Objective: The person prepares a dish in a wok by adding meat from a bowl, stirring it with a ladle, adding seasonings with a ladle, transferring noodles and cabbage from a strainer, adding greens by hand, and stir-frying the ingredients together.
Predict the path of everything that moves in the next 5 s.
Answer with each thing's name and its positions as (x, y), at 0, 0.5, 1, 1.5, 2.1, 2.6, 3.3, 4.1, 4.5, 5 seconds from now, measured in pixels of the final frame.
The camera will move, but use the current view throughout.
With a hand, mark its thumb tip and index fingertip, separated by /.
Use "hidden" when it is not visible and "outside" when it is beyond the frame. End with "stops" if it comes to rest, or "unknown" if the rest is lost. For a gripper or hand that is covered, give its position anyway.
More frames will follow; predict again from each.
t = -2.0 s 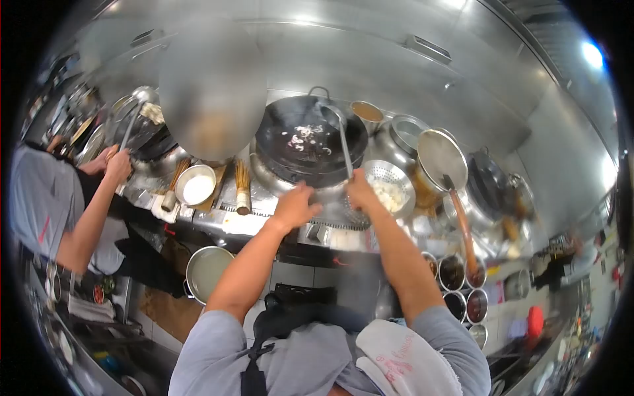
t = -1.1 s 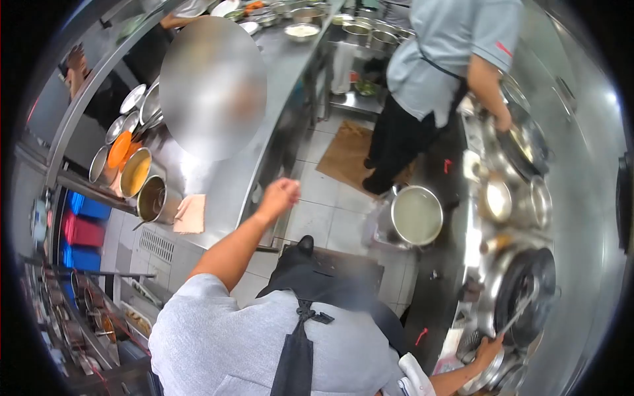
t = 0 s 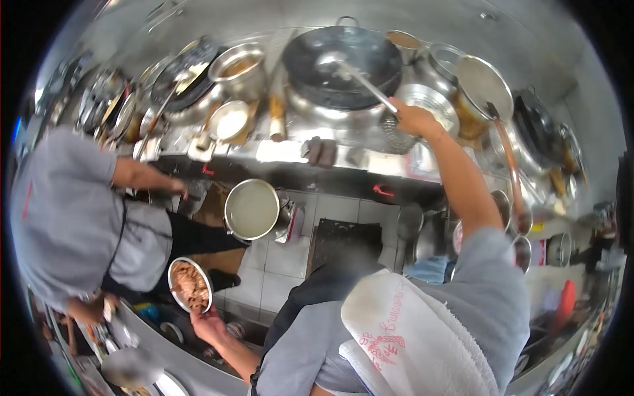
long steel ladle with wooden handle: (367, 84) (385, 78) (385, 78) (385, 78) (385, 78) (385, 78) (385, 78) (396, 106) (390, 93) (385, 108)
small steel meat bowl: (190, 286) (361, 90) (428, 73) (437, 75) (331, 92) (298, 80) (266, 95) (322, 35) (312, 29) (262, 64)
left hand: (194, 308)/(194, 300) (322, 113)/(322, 113) (390, 78)/(385, 79) (407, 75)/(401, 75) (302, 115)/(301, 110) (271, 109)/(269, 111) (252, 124)/(251, 129) (329, 36)/(327, 34) (318, 33)/(315, 32) (244, 87)/(248, 96)
right hand: (400, 119)/(394, 99) (361, 82)/(371, 62) unknown

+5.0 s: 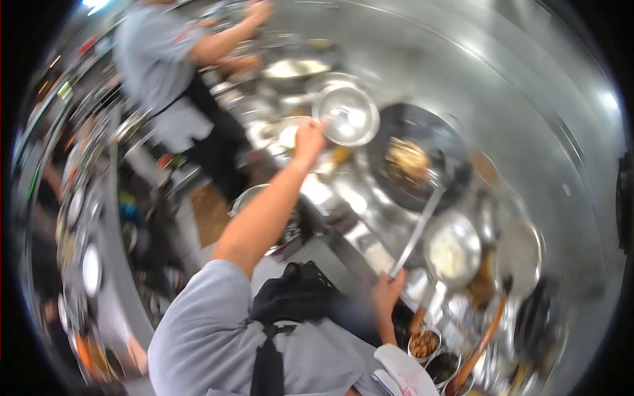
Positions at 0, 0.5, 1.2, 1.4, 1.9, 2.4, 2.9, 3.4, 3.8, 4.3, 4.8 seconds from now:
long steel ladle with wooden handle: (424, 220) (429, 228) (477, 269) (488, 359) outside outside outside outside (444, 221) (474, 275) outside
small steel meat bowl: (346, 116) (120, 287) hidden hidden hidden hidden hidden hidden hidden hidden hidden
dark folded cloth: (343, 218) (343, 218) (343, 218) (343, 218) (343, 218) (347, 222) (362, 239) (368, 228) (359, 226) (346, 236) (345, 298)
left hand: (322, 121)/(320, 131) (125, 301)/(129, 299) (256, 291)/(266, 293) (253, 296)/(256, 294) (329, 188)/(328, 191) (342, 208)/(338, 213) (362, 231)/(356, 231) (369, 234)/(358, 208) (362, 227)/(363, 225) (345, 231)/(363, 249) (347, 290)/(357, 303)
right hand: (382, 272)/(397, 264) (377, 275)/(385, 267) (393, 298)/(407, 296) (389, 375)/(407, 374) outside outside outside outside (409, 254)/(414, 244) (397, 299)/(422, 296) outside

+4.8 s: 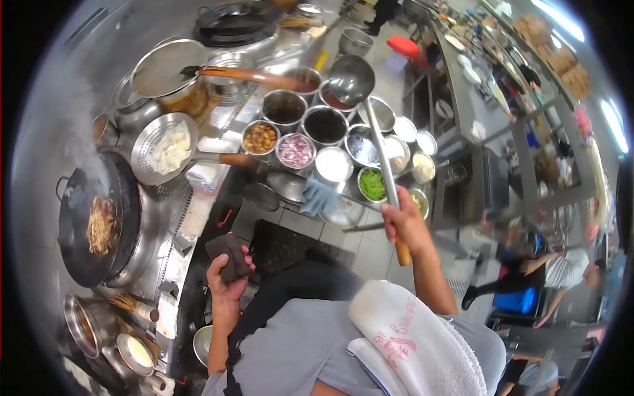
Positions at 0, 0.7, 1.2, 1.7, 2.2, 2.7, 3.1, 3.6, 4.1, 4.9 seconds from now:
long steel ladle with wooden handle: (378, 144) (371, 156) (381, 147) (302, 104) (112, 177) (296, 80) (333, 125) (330, 134) (336, 123) (344, 122)
dark folded cloth: (228, 256) (285, 278) (276, 281) (223, 273) (189, 291) hidden hidden hidden hidden hidden
left hand: (221, 256)/(233, 236) (278, 278)/(282, 266) (269, 281)/(260, 261) (219, 269)/(226, 259) (194, 291)/(192, 266) (257, 313)/(251, 308) (262, 304)/(256, 302) (267, 298)/(263, 294) (268, 300)/(264, 297) (263, 287)/(260, 286)
right hand: (383, 207)/(385, 188) (390, 207)/(387, 190) (395, 195)/(389, 183) (337, 192)/(332, 167) (162, 231)/(154, 207) (327, 145)/(323, 128) (369, 170)/(364, 153) (362, 172)/(356, 161) (369, 160)/(358, 154) (376, 163)/(362, 157)

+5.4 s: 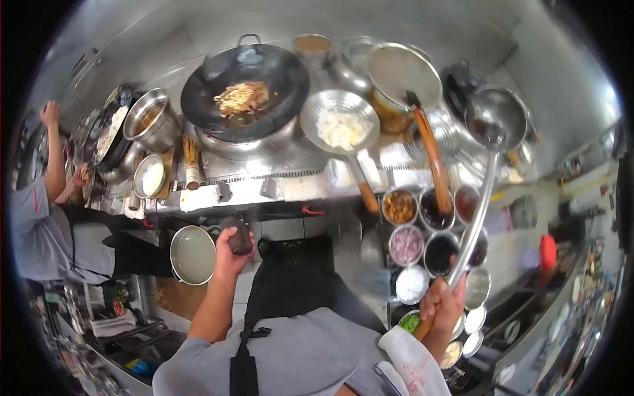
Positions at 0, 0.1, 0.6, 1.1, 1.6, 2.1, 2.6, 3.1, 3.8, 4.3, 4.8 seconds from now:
long steel ladle with wooden handle: (485, 193) (449, 147) (261, 109) (266, 123) (261, 117) (261, 118) (248, 138) (248, 138) (248, 138) (252, 139) (272, 123)
dark folded cloth: (238, 236) (224, 209) (217, 140) (226, 147) (229, 143) (228, 153) (225, 156) (225, 155) (227, 158) (230, 157) (228, 142)
left hand: (233, 228)/(243, 227) (219, 202)/(229, 200) (207, 121)/(219, 128) (219, 130)/(224, 131) (224, 129)/(229, 131) (223, 139)/(225, 140) (221, 142)/(228, 144) (222, 144)/(230, 145) (223, 146)/(231, 147) (224, 144)/(231, 145) (224, 127)/(227, 130)
right hand: (439, 282)/(451, 258) (401, 245)/(417, 221) (260, 170)/(269, 145) (282, 168)/(286, 142) (269, 152)/(276, 131) (269, 155)/(277, 135) (319, 216)/(321, 219) (322, 215)/(320, 215) (313, 213)/(312, 216) (295, 179)/(282, 191) (274, 178)/(280, 159)

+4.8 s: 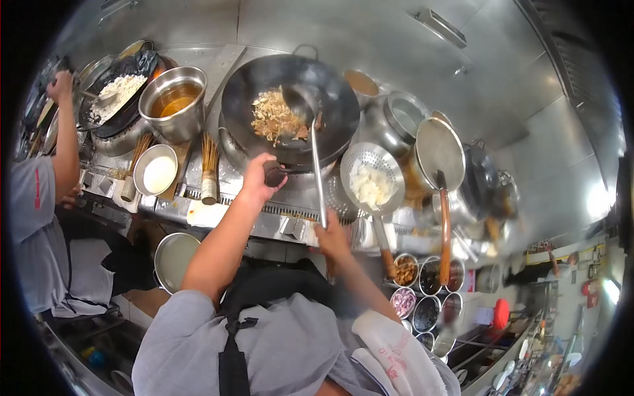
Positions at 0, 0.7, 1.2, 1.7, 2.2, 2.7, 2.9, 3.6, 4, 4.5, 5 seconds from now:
long steel ladle with wooden handle: (316, 163) (305, 160) (330, 195) (321, 182) (324, 168) (329, 159) (309, 184) (327, 163) (327, 159) (323, 150) (332, 149)
large black wok: (290, 111) (288, 107) (300, 119) (295, 130) (315, 123) (310, 115) (303, 111) (310, 118) (310, 121) (302, 117) (305, 116)
dark folded cloth: (273, 173) (273, 169) (282, 182) (277, 195) (274, 184) (283, 176) (284, 177) (279, 183) (283, 182) (280, 182) (283, 192)
left hand: (273, 156)/(275, 159) (273, 149)/(278, 156) (279, 164)/(283, 165) (273, 171)/(275, 175) (276, 162)/(278, 165) (286, 157)/(289, 155) (281, 158)/(283, 161) (275, 164)/(276, 166) (284, 161)/(286, 162) (280, 164)/(279, 163) (281, 174)/(282, 174)
right hand: (315, 228)/(322, 208) (325, 217)/(325, 187) (380, 252)/(368, 223) (378, 249)/(371, 216) (371, 221)/(361, 191) (340, 232)/(352, 202) (327, 251)/(334, 220) (378, 216)/(364, 190) (380, 209)/(363, 185) (360, 205)/(349, 180) (360, 202)/(359, 173)

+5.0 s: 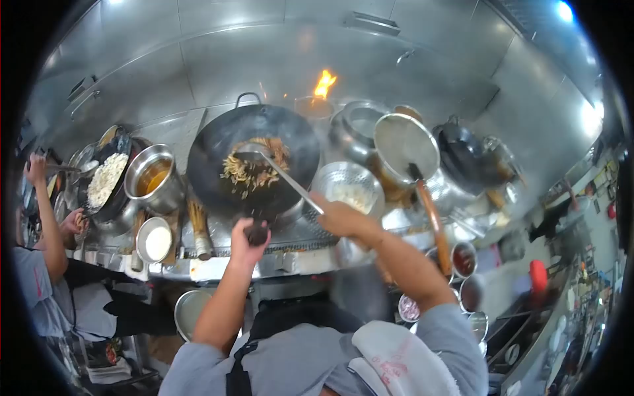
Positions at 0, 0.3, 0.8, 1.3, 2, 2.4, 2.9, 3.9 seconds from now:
long steel ladle with wooden handle: (291, 181) (319, 172) (268, 194) (256, 199) (286, 186) (286, 204) (285, 185) (286, 177)
dark folded cloth: (256, 234) (252, 223) (252, 217) (251, 217) (255, 237) (247, 225) (250, 230) (256, 252)
left hand: (249, 219)/(251, 218) (244, 207)/(248, 208) (245, 202)/(247, 202) (246, 202)/(251, 203) (248, 223)/(250, 222) (239, 206)/(243, 209) (244, 219)/(246, 219) (249, 239)/(252, 235)
right hand: (320, 222)/(314, 197) (338, 219)/(335, 194) (285, 225)/(283, 203) (274, 231)/(271, 207) (314, 230)/(306, 204) (334, 243)/(321, 218) (308, 226)/(301, 205) (314, 221)/(311, 196)

